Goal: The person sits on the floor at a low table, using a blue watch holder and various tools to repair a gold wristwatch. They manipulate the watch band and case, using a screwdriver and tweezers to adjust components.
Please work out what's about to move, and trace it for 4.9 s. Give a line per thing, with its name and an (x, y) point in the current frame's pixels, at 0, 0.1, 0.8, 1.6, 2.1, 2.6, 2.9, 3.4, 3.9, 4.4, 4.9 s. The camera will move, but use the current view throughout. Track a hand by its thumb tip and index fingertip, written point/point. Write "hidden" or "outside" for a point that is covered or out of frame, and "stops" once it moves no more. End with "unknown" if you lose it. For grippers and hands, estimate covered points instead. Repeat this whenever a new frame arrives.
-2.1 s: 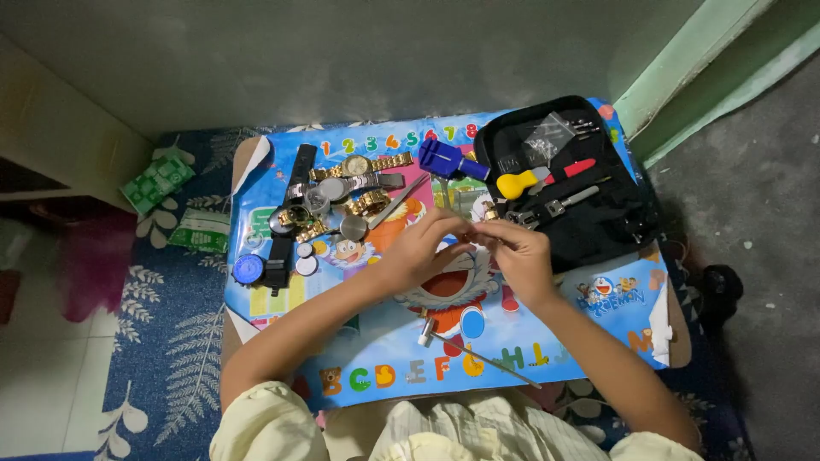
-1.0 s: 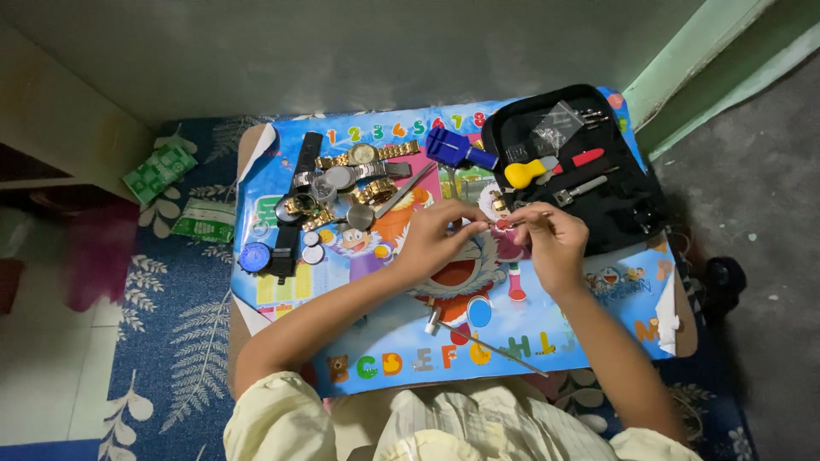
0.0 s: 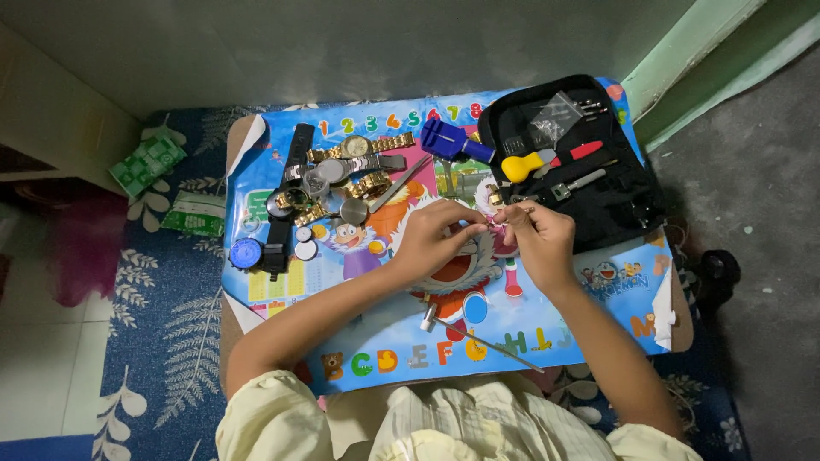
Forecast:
thin metal pin punch: (505, 219) (506, 219) (505, 220) (503, 221) (503, 221) (498, 221) (503, 218) (499, 221) (498, 232) (494, 234) (493, 238)
left hand: (483, 225)/(483, 220) (484, 225)/(482, 222) (484, 227)/(484, 222) (481, 226)/(481, 223) (477, 221)/(474, 221) (476, 222)/(476, 220) (475, 223)/(480, 219) (475, 234)/(486, 220) (473, 244)/(478, 232) (476, 246)/(481, 236) (474, 251)/(479, 241)
right hand: (508, 202)/(496, 224) (507, 203)/(495, 224) (509, 203)/(498, 223) (502, 202)/(499, 231) (486, 207)/(503, 241) (488, 214)/(492, 244) (491, 212)/(494, 248) (498, 215)/(491, 249) (493, 224)/(491, 261) (494, 219)/(489, 258) (489, 227)/(489, 266)

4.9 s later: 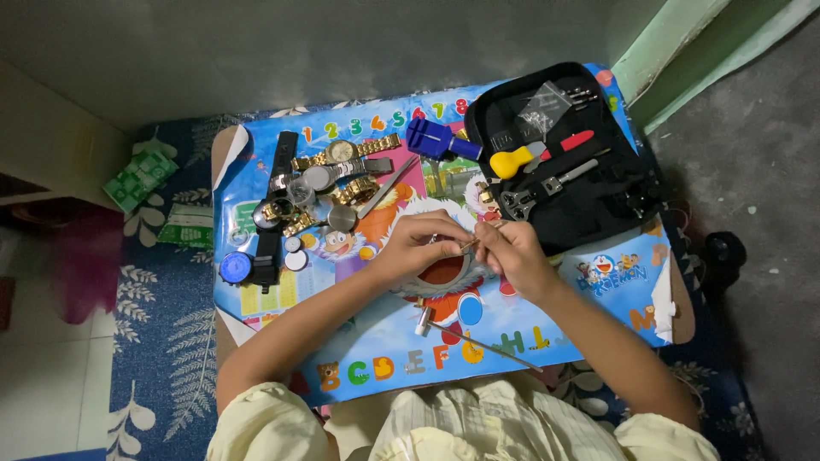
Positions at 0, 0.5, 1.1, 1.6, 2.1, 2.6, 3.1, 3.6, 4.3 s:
left hand: (463, 250)/(467, 240) (481, 254)/(496, 246) (480, 248)/(499, 253) (482, 270)/(473, 268) (476, 257)/(483, 255) (475, 231)/(488, 226) (483, 240)/(498, 235) (484, 230)/(495, 228) (479, 242)/(482, 244)
right hand: (478, 225)/(481, 264) (478, 220)/(500, 260) (479, 228)/(490, 259) (491, 225)/(505, 255) (507, 215)/(503, 233) (551, 184)/(532, 185) unknown

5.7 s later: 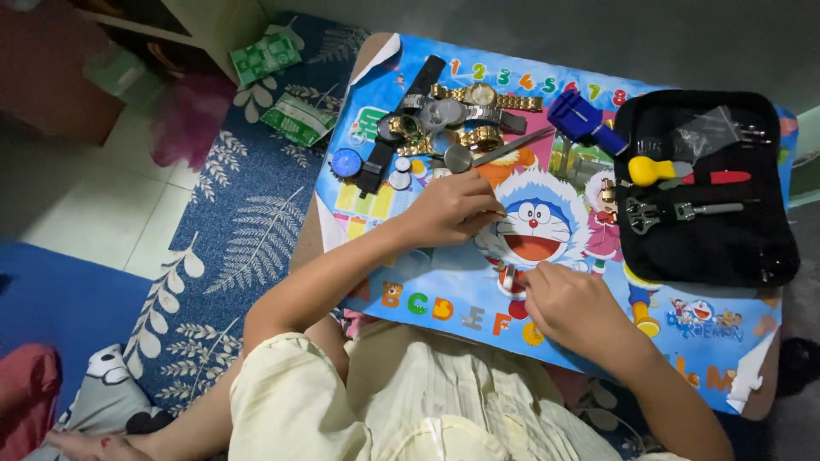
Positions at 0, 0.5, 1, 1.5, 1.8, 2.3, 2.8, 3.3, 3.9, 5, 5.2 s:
small watchmaker's hammer: (551, 307) (554, 270) (552, 255) (552, 253) (552, 267) (553, 279) (543, 264) (559, 261) (563, 264) (590, 257) (586, 259)
thin metal pin punch: hidden (503, 220) (503, 219) (499, 220) hidden hidden hidden (494, 248) hidden (514, 252) (514, 255)
left hand: (499, 214)/(496, 213) (501, 218)/(496, 215) (500, 221)/(496, 217) (499, 218)/(493, 217) (503, 234)/(505, 241) (503, 259)/(498, 270) (497, 258)/(488, 264) (487, 260)/(504, 248) (507, 269)/(511, 255) (511, 265)/(512, 241) (511, 264)/(511, 241)
right hand: (527, 284)/(536, 283) (530, 247)/(530, 239) (531, 229)/(529, 224) (530, 236)/(530, 222) (507, 257)/(498, 256) (503, 280)/(496, 270) (493, 268)/(498, 268) (514, 263)/(504, 260) (505, 268)/(503, 248) (553, 252)/(547, 250) (548, 254)/(541, 250)

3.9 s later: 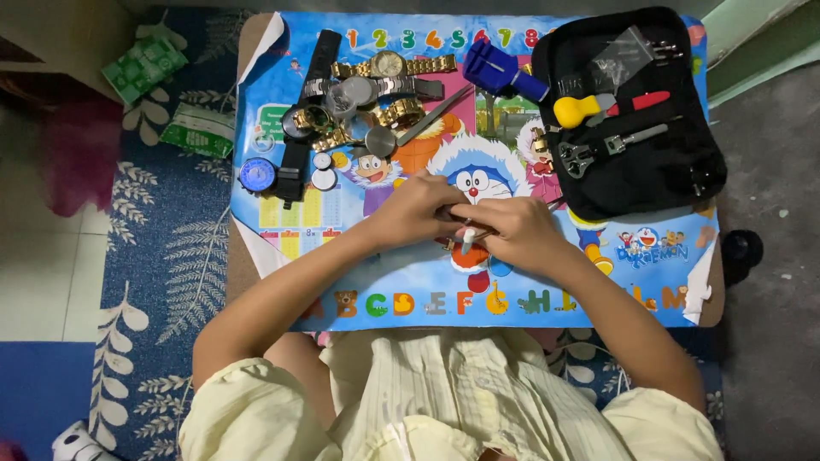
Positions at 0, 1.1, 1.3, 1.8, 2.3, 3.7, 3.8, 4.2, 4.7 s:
small watchmaker's hammer: (512, 220) (536, 219) (533, 222) (543, 233) (531, 230) (512, 234) (513, 234) (537, 210) (553, 206)
left hand: (464, 230)/(464, 214) (466, 226)/(461, 202) (466, 225)/(460, 201) (467, 227)/(461, 202) (465, 225)/(460, 204) (465, 243)/(441, 211) (465, 242)/(440, 210) (463, 246)/(450, 217) (470, 229)/(468, 219)
right hand: (460, 231)/(453, 211) (502, 206)/(496, 205) (498, 209)/(490, 206) (517, 214)/(494, 202) (495, 211)/(479, 207) (477, 224)/(468, 212) (478, 220)/(469, 210) (489, 197)/(484, 190) (500, 182)/(505, 181)

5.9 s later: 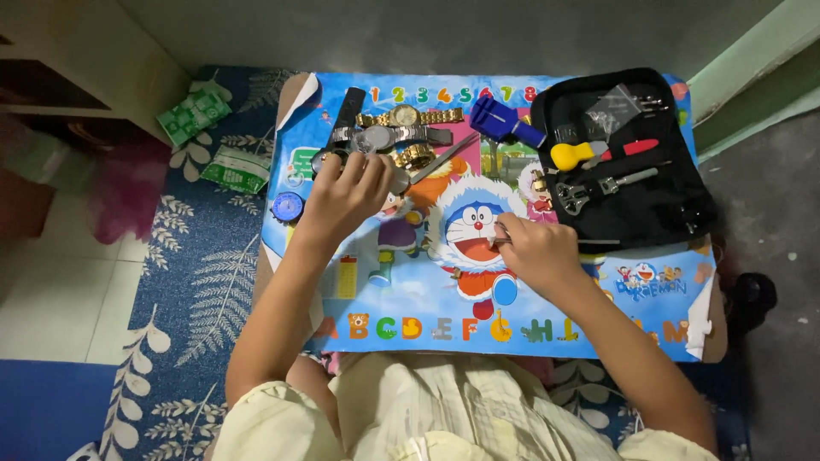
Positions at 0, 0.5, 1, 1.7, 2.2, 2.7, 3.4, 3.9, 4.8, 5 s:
small watchmaker's hammer: (547, 242) (547, 243) (543, 243) (545, 261) (544, 263) (604, 262) (567, 248) stops
blue watch band holder tool: (502, 123) (502, 123) (502, 123) (508, 128) (519, 142) (484, 195) (488, 246) stops
gold metal-band wristwatch: (413, 156) (413, 156) (413, 156) (413, 156) (413, 156) (413, 156) (413, 156) (413, 156) (428, 154) (426, 131)
left hand: (367, 155)/(375, 162) (375, 155)/(382, 164) (425, 187)/(430, 178) (484, 139)/(484, 103) (493, 135)/(512, 104) (471, 190)/(464, 140) (438, 186)/(438, 173) (407, 168)/(404, 147) (418, 160)/(411, 151) (434, 145)/(418, 131)
right hand: (499, 226)/(506, 226) (499, 229)/(506, 225) (497, 227)/(505, 227) (510, 256)/(504, 248) (512, 257)/(507, 250) (563, 250)/(573, 234) (513, 242)/(509, 233) (513, 247)/(512, 234) (508, 251)/(506, 237) (506, 251)/(507, 240)

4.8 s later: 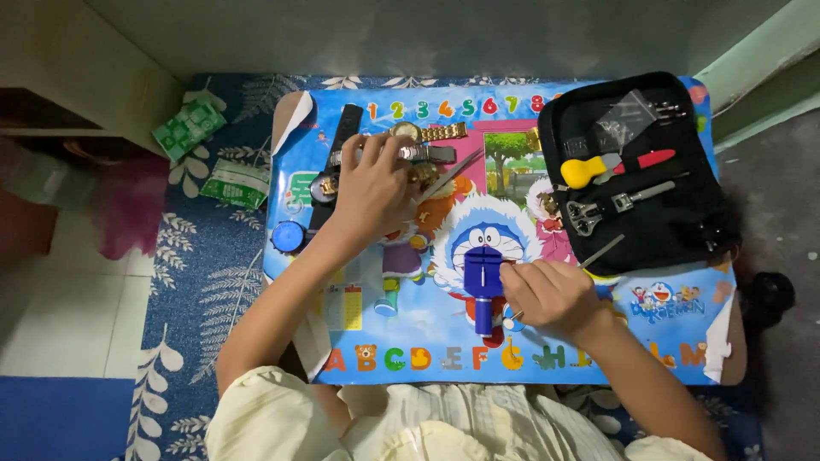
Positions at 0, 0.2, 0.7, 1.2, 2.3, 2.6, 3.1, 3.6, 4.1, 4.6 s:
small watchmaker's hammer: (564, 278) (567, 279) (574, 282) (577, 283) (573, 283) (569, 286) (575, 279) (579, 277) (560, 272) (563, 261)
blue watch band holder tool: (483, 283) (483, 283) (483, 283) (483, 283) (483, 283) (483, 283) (483, 283) (484, 281) (477, 273) (480, 261)
gold metal-band wristwatch: (422, 174) (416, 156) (447, 175) (462, 197) (481, 256) (492, 257) (505, 250) (505, 252) (492, 249) (496, 237)
left hand: (411, 180)/(404, 172) (426, 170)/(408, 156) (453, 173)/(448, 171) (453, 210)/(463, 178) (475, 275)/(500, 242) (482, 278)/(500, 250) (488, 255)/(522, 234) (490, 249)/(501, 244) (452, 256)/(471, 252) (472, 233)/(488, 213)
right hand: (506, 278)/(504, 262) (504, 277)/(505, 265) (517, 281)/(513, 264) (522, 279)/(519, 260) (517, 276)/(519, 257) (524, 266)/(518, 250) (531, 255)/(527, 246) (529, 256)/(534, 247) (519, 282)/(518, 281) (526, 256)/(514, 254)

